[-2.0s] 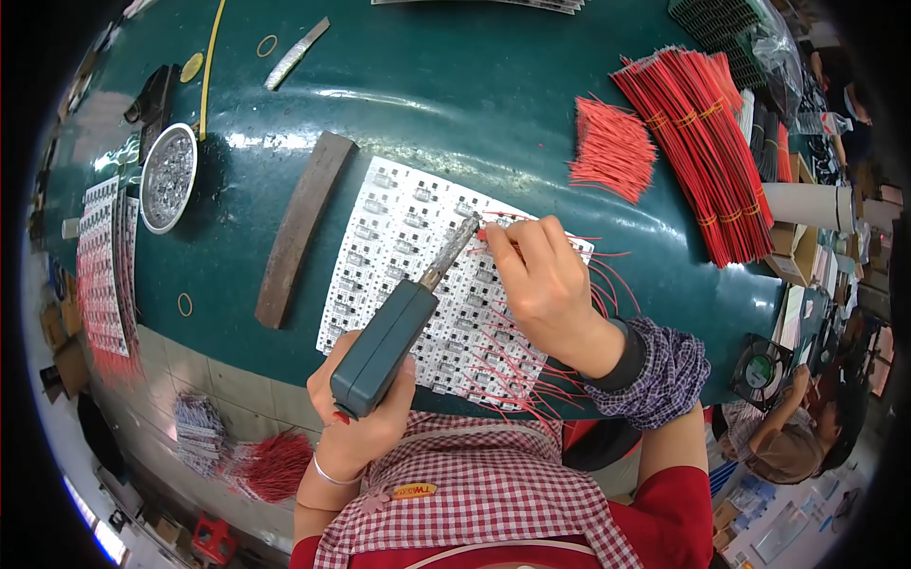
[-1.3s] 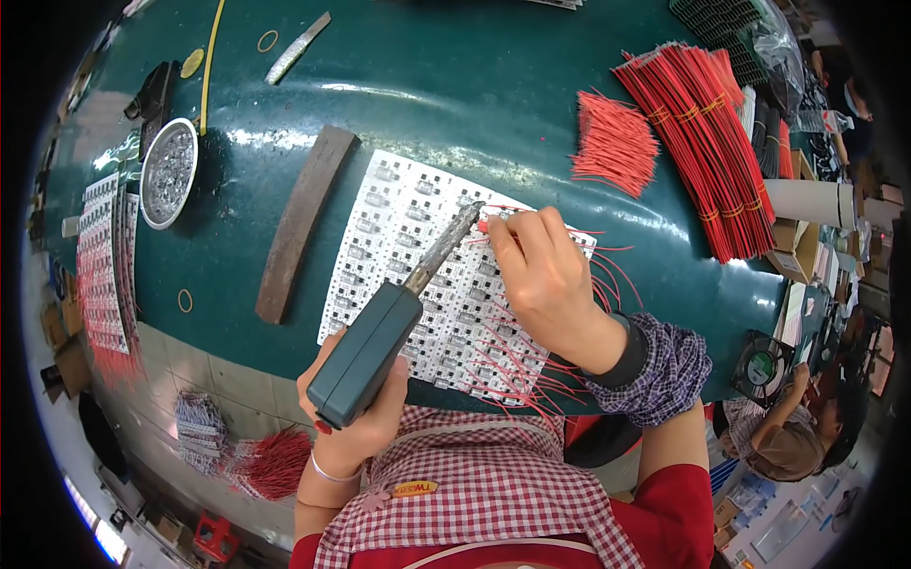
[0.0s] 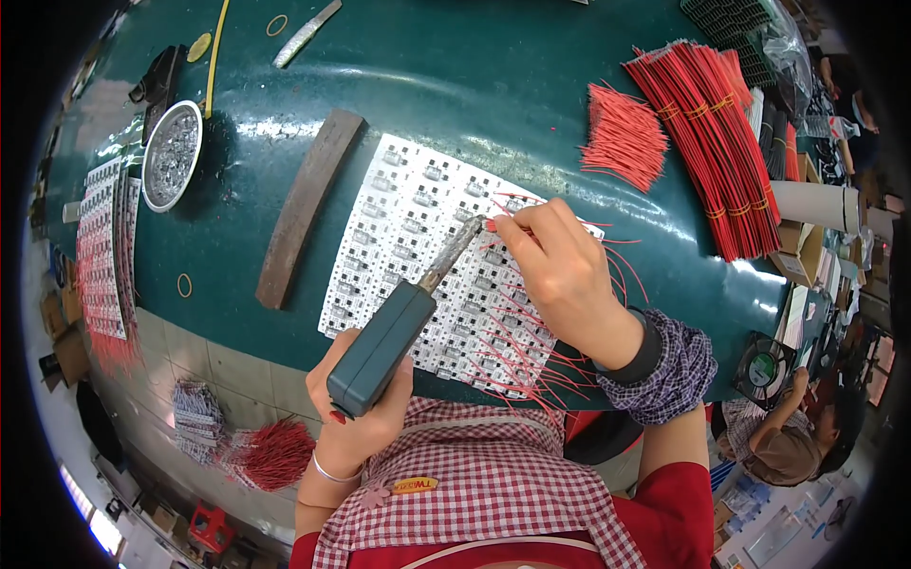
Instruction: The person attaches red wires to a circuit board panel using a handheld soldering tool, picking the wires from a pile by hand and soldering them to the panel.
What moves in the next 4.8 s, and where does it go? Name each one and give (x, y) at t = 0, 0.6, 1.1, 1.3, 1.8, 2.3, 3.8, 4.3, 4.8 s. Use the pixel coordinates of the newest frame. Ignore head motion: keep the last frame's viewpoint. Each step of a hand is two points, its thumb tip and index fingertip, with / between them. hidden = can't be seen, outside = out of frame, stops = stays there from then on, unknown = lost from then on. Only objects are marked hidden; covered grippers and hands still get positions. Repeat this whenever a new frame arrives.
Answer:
dark teal soldering gun: (397, 323) (386, 330) (398, 322) (382, 333) (382, 332) (394, 327) (400, 327) (373, 340) (379, 343)
small bunch of short red wires: (498, 222) (499, 220) (498, 219) (498, 220) (490, 245) (490, 239) (491, 232) (488, 235) (488, 247)
left hand: (400, 361)/(396, 349) (398, 366)/(389, 344) (401, 363)/(396, 348) (396, 367)/(386, 346) (395, 368)/(385, 347) (398, 366)/(391, 348) (401, 365)/(397, 356) (388, 373)/(375, 351) (390, 378)/(377, 356)
right hand: (512, 247)/(508, 224) (518, 245)/(504, 220) (521, 250)/(501, 218) (520, 250)/(502, 219) (515, 263)/(501, 238) (506, 265)/(497, 234) (502, 265)/(495, 233) (506, 263)/(494, 235) (510, 276)/(496, 244)

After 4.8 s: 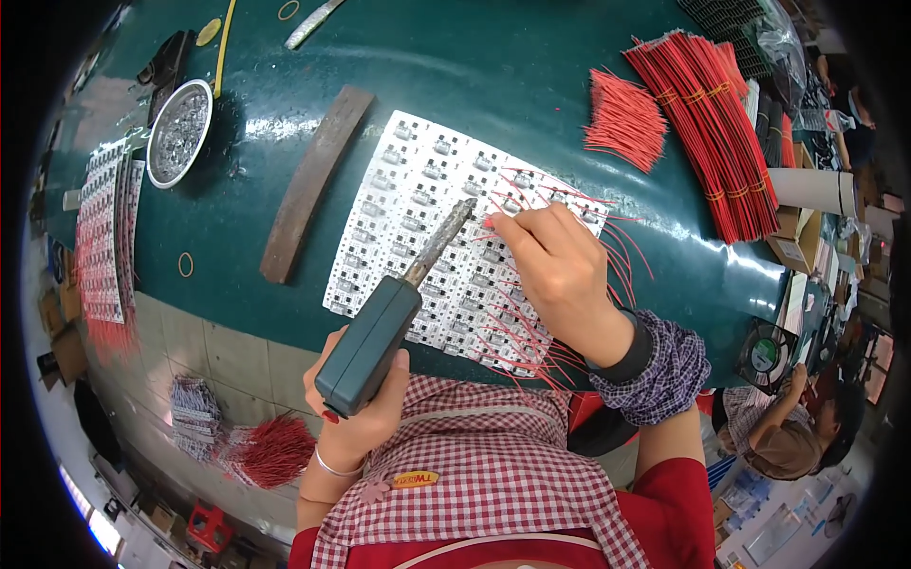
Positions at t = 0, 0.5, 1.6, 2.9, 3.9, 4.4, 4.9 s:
dark teal soldering gun: (386, 319) (398, 320) (388, 329) (395, 327) (375, 346) (387, 346) (383, 353)
small bunch of short red wires: (495, 222) (495, 223) (485, 237) (485, 239) (484, 250) stops
left hand: (396, 355)/(384, 332) (401, 358)/(393, 344) (396, 366)/(385, 344) (397, 364)/(389, 347) (388, 373)/(373, 349) (393, 377)/(383, 361) (392, 381)/(384, 367)
right hand: (517, 251)/(503, 218) (513, 249)/(503, 221) (504, 262)/(496, 232) (506, 270)/(494, 238) (503, 269)/(498, 244) (510, 264)/(492, 242) (513, 264)/(490, 241)

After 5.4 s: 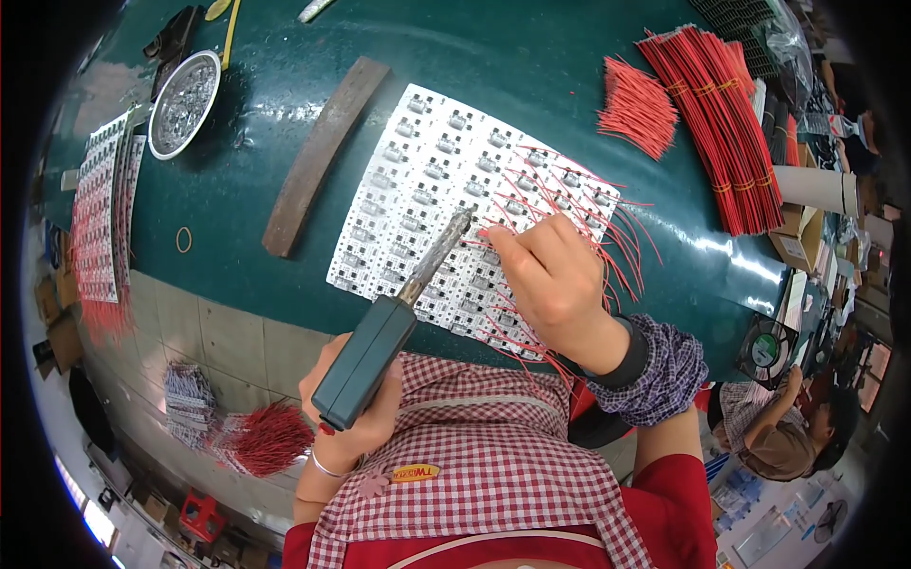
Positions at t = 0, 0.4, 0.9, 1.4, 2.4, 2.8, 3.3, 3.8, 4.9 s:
dark teal soldering gun: (380, 337) (389, 336) (392, 334) (375, 346) (385, 350) (375, 357) (374, 356) (385, 355) (361, 374)
small bunch of short red wires: (485, 238) (484, 236) (486, 236) (485, 241) (482, 251) (481, 250) (476, 264) (476, 262) (474, 274)
left hand: (390, 366)/(380, 344) (393, 366)/(387, 348) (393, 365)/(385, 353) (386, 374)/(375, 349) (388, 381)/(383, 365) (385, 385)/(377, 365) (385, 386)/(375, 362) (384, 386)/(381, 370) (375, 397)/(362, 378)
right hand: (508, 262)/(501, 233) (507, 256)/(493, 236) (507, 266)/(498, 234) (507, 265)/(496, 238) (513, 272)/(493, 248) (510, 272)/(495, 248) (502, 277)/(484, 260) (498, 274)/(481, 259) (498, 282)/(481, 271)

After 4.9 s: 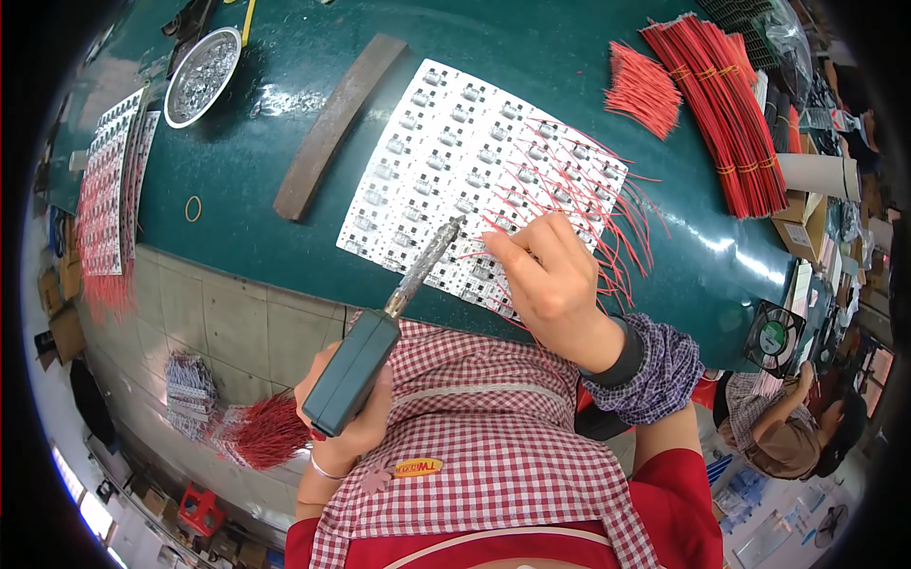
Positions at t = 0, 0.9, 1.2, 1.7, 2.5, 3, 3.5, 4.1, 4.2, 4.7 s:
dark teal soldering gun: (367, 347) (387, 343) (386, 344) (373, 352) (378, 347) (387, 345) (255, 421) (80, 437) (136, 362) (286, 355)
small bunch of short red wires: (485, 242) (485, 240) (486, 240) (485, 243) (499, 263) (499, 263) (499, 263) (503, 220) (487, 222) (489, 235)
left hand: (380, 371)/(368, 351) (391, 372)/(386, 357) (389, 374)/(385, 358) (385, 377)/(374, 355) (387, 376)/(380, 358) (389, 376)/(385, 362) (275, 414)/(236, 404) (132, 398)/(85, 380) (179, 383)/(130, 349) (326, 389)/(292, 351)
right hand: (509, 251)/(492, 237) (510, 265)/(496, 237) (509, 265)/(496, 236) (511, 266)/(495, 240) (509, 267)/(515, 277) (508, 267)/(513, 277) (509, 267)/(512, 275) (514, 236)/(517, 227) (497, 226)/(499, 218) (498, 239)/(501, 236)

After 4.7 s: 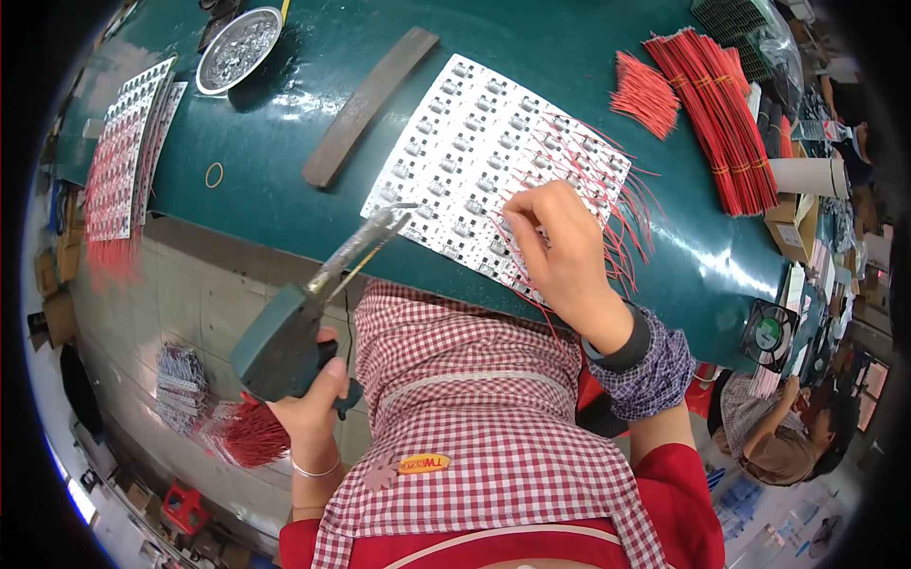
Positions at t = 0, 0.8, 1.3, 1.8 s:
dark teal soldering gun: (296, 324) (388, 329) (384, 337) (354, 336)
small bunch of short red wires: (505, 213) (492, 232) (490, 233) hidden
left hand: (335, 362)/(302, 321) (402, 364)/(395, 347) (396, 367)/(390, 348) (383, 365)/(366, 331)
right hand: (513, 218)/(518, 214) (503, 240)/(499, 232) (503, 239)/(502, 234) (569, 206)/(568, 194)

